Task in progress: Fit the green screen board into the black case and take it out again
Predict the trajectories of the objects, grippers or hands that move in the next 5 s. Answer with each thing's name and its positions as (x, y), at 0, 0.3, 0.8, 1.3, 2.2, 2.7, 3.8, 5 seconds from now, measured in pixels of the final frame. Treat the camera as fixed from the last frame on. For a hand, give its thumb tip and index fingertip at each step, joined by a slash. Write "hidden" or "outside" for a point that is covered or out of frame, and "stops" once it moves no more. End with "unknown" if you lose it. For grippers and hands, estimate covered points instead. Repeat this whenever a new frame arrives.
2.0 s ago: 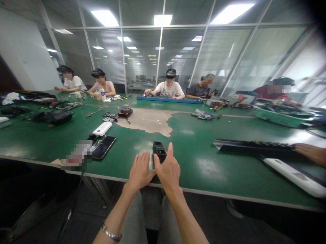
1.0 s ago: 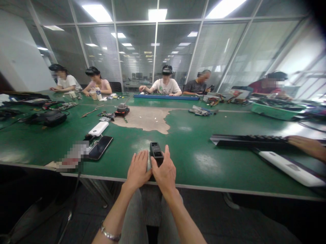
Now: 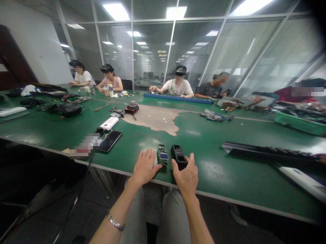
black plastic case: (179, 156) (178, 156) (164, 150) (162, 154) (177, 149) (183, 156) (183, 156) (163, 153)
right hand: (175, 160)/(193, 153) (176, 160)/(191, 153) (162, 152)/(177, 143) (160, 161)/(173, 151) (174, 153)/(191, 146) (181, 159)/(197, 153) (180, 159)/(195, 153) (162, 159)/(176, 148)

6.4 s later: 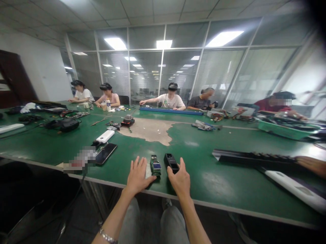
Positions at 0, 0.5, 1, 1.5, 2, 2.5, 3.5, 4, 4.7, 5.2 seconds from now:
black plastic case: (171, 163) (170, 163) (171, 163) (170, 163) (171, 163) (170, 162) (159, 154) (157, 158) (157, 161) (157, 156)
left hand: (156, 177)/(146, 159) (156, 172)/(144, 159) (155, 172)/(146, 160) (155, 173)/(146, 161) (155, 173)/(148, 160) (156, 173)/(152, 163) (154, 173)/(153, 163) (153, 172)/(152, 161) stops
right hand: (170, 166)/(182, 158) (165, 167)/(184, 155) (168, 166)/(176, 167) (167, 166)/(176, 166) (168, 166)/(176, 163) (169, 166)/(177, 162) (158, 155)/(164, 157) (155, 162)/(164, 159) (155, 166)/(160, 163) (156, 160)/(162, 157)

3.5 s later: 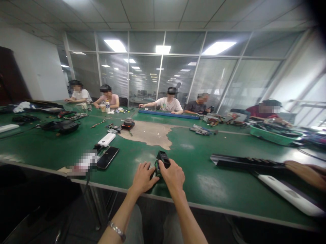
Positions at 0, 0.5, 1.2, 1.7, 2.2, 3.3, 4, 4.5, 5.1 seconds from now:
black plastic case: (164, 160) (161, 163) (160, 166) (162, 162) (170, 159) (176, 167) (177, 166) (175, 165) (163, 161)
right hand: (162, 161)/(168, 162) (159, 167)/(167, 164) (159, 171)/(164, 168) (160, 166)/(165, 163) (168, 163)/(174, 161) (172, 171)/(184, 168) (175, 171)/(181, 171) (175, 168)/(178, 170) (162, 163)/(166, 166)

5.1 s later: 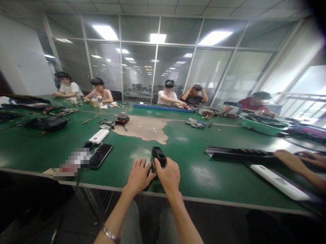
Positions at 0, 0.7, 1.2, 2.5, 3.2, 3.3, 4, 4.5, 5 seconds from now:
black plastic case: (159, 157) (158, 158) (157, 160) (157, 162) (155, 163) (155, 164) (155, 161) (163, 154) (173, 156)
right hand: (158, 159)/(163, 162) (156, 163)/(161, 163) (156, 165)/(162, 165) (154, 166)/(161, 159) (152, 168)/(159, 161) (151, 169)/(158, 161) (153, 167)/(158, 160) (161, 160)/(167, 153) (171, 162)/(177, 155)

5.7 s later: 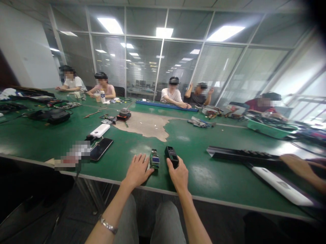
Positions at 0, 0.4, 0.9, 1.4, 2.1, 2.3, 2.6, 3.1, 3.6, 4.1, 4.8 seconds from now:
black plastic case: (172, 157) (170, 159) (170, 159) (171, 158) (171, 158) (172, 158) (167, 151) (157, 153) (155, 156) stops
right hand: (170, 159)/(175, 156) (167, 163)/(171, 160) (163, 163)/(180, 155) (164, 163)/(176, 158) (168, 163)/(175, 161) (170, 163)/(176, 161) (167, 157)/(171, 154) (156, 156)/(162, 156) (153, 158)/(159, 159) (150, 161)/(163, 155) (151, 162)/(158, 158)

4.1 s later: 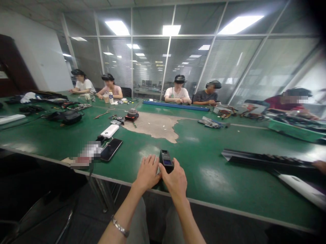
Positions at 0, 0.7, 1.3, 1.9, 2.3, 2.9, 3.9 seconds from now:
black plastic case: (166, 161) (166, 161) (165, 161) (166, 158) (177, 150) (184, 157) (182, 162)
left hand: (162, 172)/(160, 158) (163, 170)/(160, 159) (163, 171)/(159, 159) (165, 174)/(159, 159) (168, 175)/(160, 159) (166, 173)/(160, 158) (166, 172)/(161, 159)
right hand: (162, 165)/(175, 159) (162, 166)/(170, 161) (161, 166)/(169, 162) (163, 163)/(170, 158) (174, 158)/(183, 152) (181, 163)/(189, 157) (177, 167)/(188, 161)

